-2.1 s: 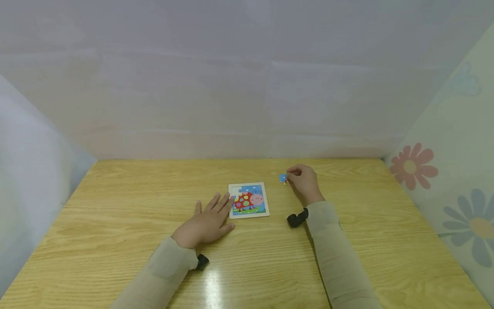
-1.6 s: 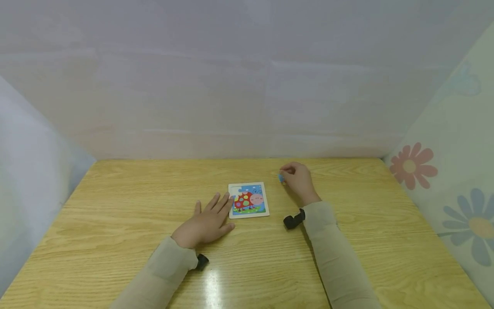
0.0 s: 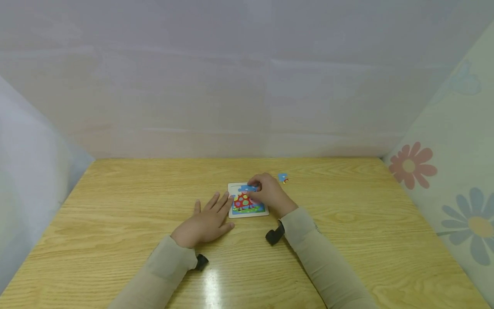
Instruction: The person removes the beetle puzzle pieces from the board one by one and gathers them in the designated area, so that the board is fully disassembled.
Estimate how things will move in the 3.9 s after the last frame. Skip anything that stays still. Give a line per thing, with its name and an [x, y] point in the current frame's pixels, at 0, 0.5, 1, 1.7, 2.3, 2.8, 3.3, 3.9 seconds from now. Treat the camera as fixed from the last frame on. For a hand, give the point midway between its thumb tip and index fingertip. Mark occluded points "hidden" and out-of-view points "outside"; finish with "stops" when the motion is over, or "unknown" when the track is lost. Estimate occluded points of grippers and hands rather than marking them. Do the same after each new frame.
blue edge puzzle piece with red patch: [247, 189] [247, 189] [246, 188] [246, 187] [247, 185] [252, 180] [263, 177] [281, 173]
right hand: [241, 190] [241, 190] [241, 189] [242, 185] [244, 183] [250, 178] [260, 173] [279, 169]

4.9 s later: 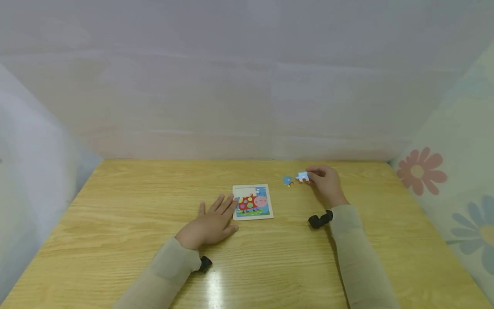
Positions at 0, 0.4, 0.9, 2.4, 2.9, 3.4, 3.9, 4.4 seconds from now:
right hand: [301, 172] [305, 174] [307, 174] [267, 184] [258, 192] stops

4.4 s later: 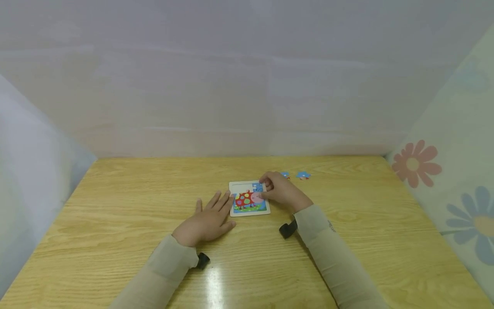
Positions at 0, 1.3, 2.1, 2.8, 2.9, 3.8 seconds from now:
blue sky corner puzzle piece: [258, 187] [258, 187] [258, 187] [258, 186] [258, 185] [266, 179]
right hand: [253, 189] [251, 189] [253, 188] [252, 186] [252, 184] [262, 175]

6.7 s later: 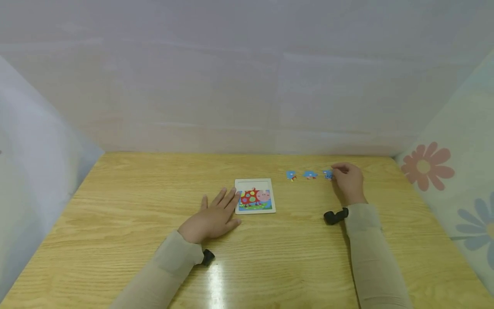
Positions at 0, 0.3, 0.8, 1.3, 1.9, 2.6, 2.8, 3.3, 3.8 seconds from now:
right hand: [326, 168] [320, 167] [289, 170] [255, 181] [240, 193] stops

